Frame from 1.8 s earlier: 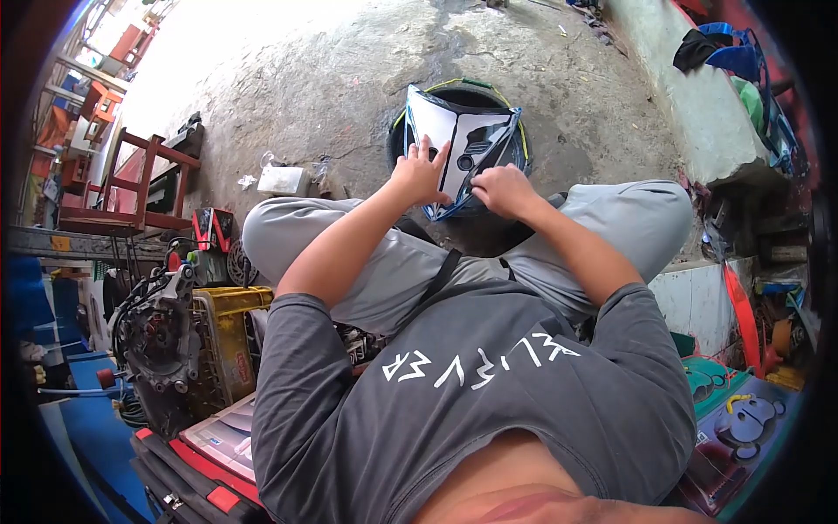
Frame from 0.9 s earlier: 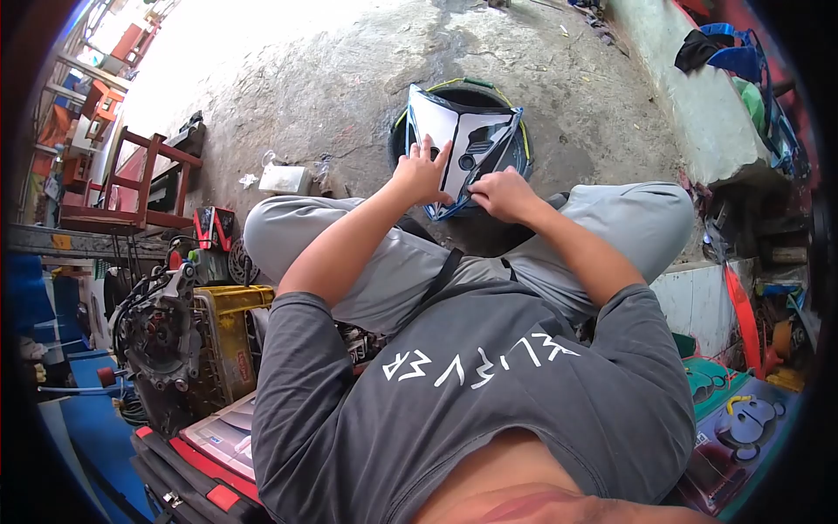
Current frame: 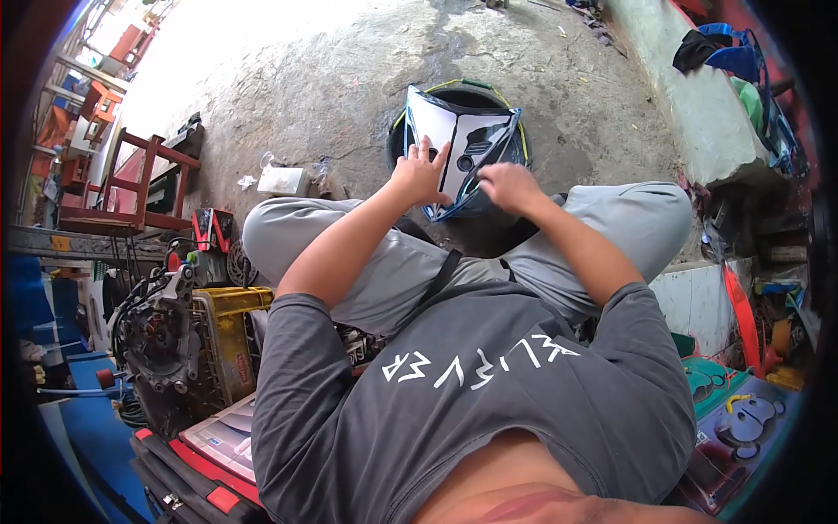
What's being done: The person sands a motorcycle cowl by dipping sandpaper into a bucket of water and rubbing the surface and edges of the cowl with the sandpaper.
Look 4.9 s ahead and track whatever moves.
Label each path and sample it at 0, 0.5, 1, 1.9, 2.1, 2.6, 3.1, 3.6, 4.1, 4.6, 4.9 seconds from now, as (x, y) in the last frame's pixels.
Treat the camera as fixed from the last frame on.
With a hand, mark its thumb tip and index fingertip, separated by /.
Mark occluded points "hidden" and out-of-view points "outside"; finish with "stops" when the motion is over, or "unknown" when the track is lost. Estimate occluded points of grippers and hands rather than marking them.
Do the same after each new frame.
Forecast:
small dark piece of sandpaper: (479, 179) (489, 169) (473, 189) (473, 187) (491, 164) (496, 160) (495, 160) (495, 161) (494, 163) (482, 175) (489, 166)
right hand: (481, 185)/(481, 177) (490, 175)/(497, 174) (480, 191)/(479, 186) (482, 187)/(479, 181) (493, 170)/(491, 165) (495, 166)/(494, 161) (495, 167)/(493, 161) (495, 167)/(495, 163) (493, 172)/(497, 172) (486, 181)/(490, 181) (491, 170)/(494, 168)

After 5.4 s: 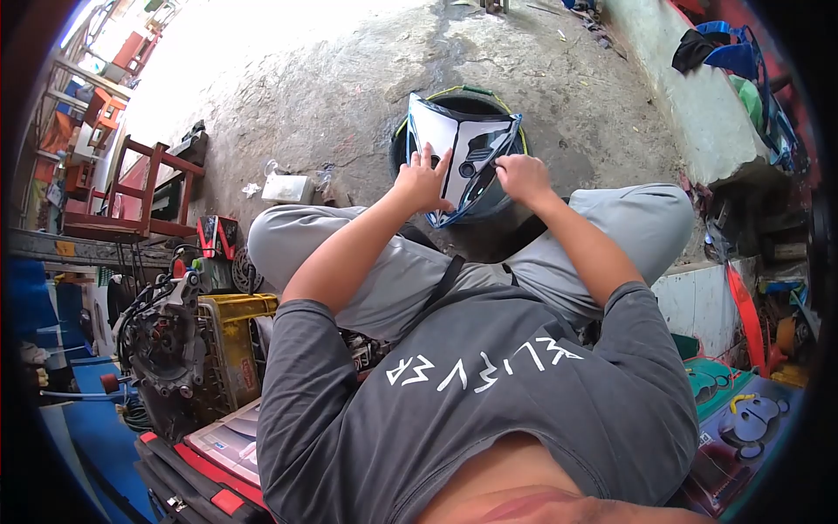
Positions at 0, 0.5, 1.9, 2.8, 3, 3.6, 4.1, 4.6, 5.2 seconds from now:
small dark piece of sandpaper: (498, 165) (496, 166) (496, 165) (495, 167) (476, 192) (481, 184) (488, 174) (494, 168) (476, 191)
right hand: (495, 172)/(500, 173) (494, 172)/(496, 171) (493, 172)/(499, 173) (494, 175)/(494, 170) (479, 198)/(483, 196) (486, 187)/(485, 180) (491, 179)/(493, 177) (494, 180)/(492, 172) (482, 196)/(483, 193)

